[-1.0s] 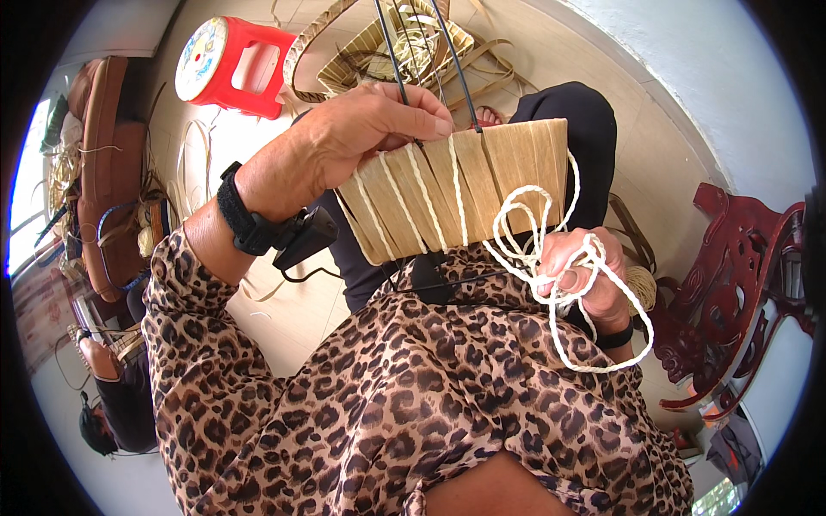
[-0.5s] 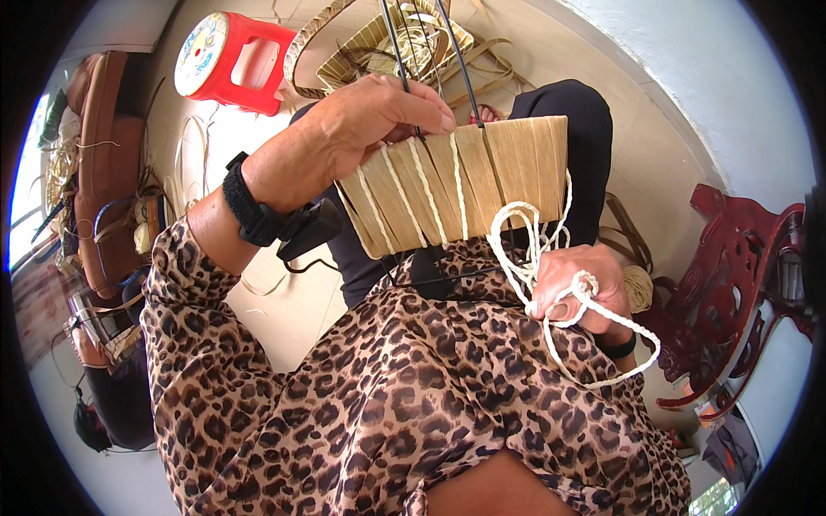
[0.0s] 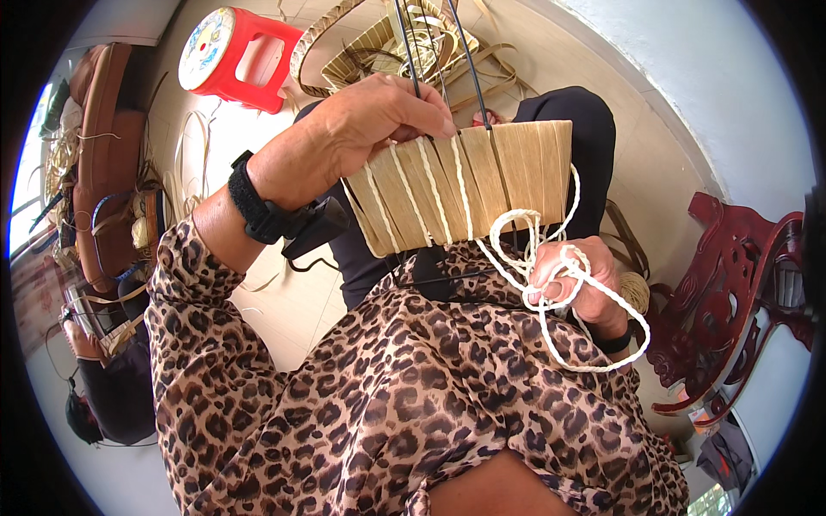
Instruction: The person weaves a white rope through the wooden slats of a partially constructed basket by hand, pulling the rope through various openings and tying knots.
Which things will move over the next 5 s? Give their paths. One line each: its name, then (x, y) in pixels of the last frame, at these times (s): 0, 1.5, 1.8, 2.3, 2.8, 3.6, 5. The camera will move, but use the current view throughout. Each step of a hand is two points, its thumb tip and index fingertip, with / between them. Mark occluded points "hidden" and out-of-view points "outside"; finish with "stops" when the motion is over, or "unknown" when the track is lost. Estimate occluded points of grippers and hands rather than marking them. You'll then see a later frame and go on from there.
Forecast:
wire-frame basket with tan slats: (462, 187) (452, 161) (459, 165) (458, 164) (459, 157) (475, 150) (463, 147)
white rope: (555, 277) (600, 215) (602, 219) (607, 210) (521, 47) (462, 49) (436, 22)
left hand: (461, 118)/(460, 116) (449, 70)/(449, 62) (471, 96)/(463, 91) (467, 84)/(460, 82) (465, 94)/(469, 85) (464, 73)/(472, 78) (461, 71)/(462, 65)
right hand: (549, 285)/(547, 280) (606, 235)/(608, 207) (618, 242)/(613, 214) (633, 278)/(617, 225) (518, 49)/(491, 34) (461, 45)/(481, 42) (397, 1)/outside

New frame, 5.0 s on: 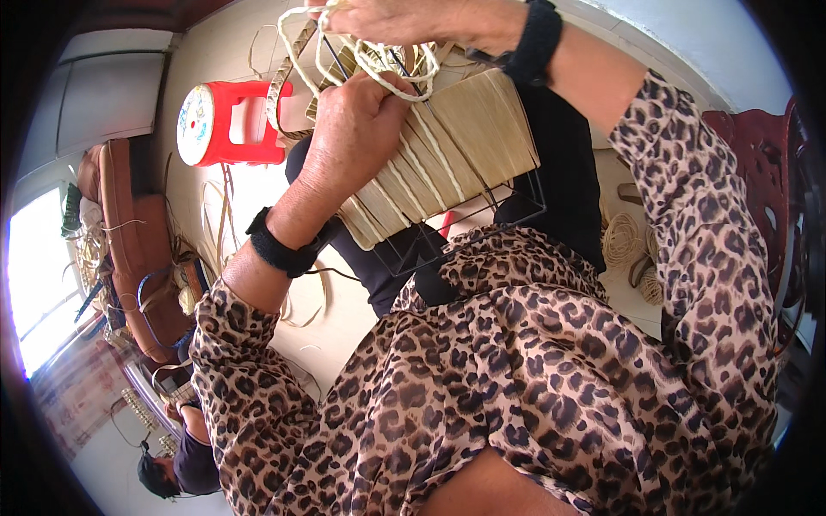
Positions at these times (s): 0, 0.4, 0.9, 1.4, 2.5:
white rope: (368, 49) (390, 52) (403, 46) (396, 38) (372, 64)
left hand: (410, 86)/(412, 78) (428, 97)/(420, 91) (433, 93)/(437, 84) (426, 86)/(431, 77) (427, 90)/(418, 86)
right hand: (321, 48)/(323, 23) (394, 71)/(366, 41) outside outside (373, 78)/(371, 67)

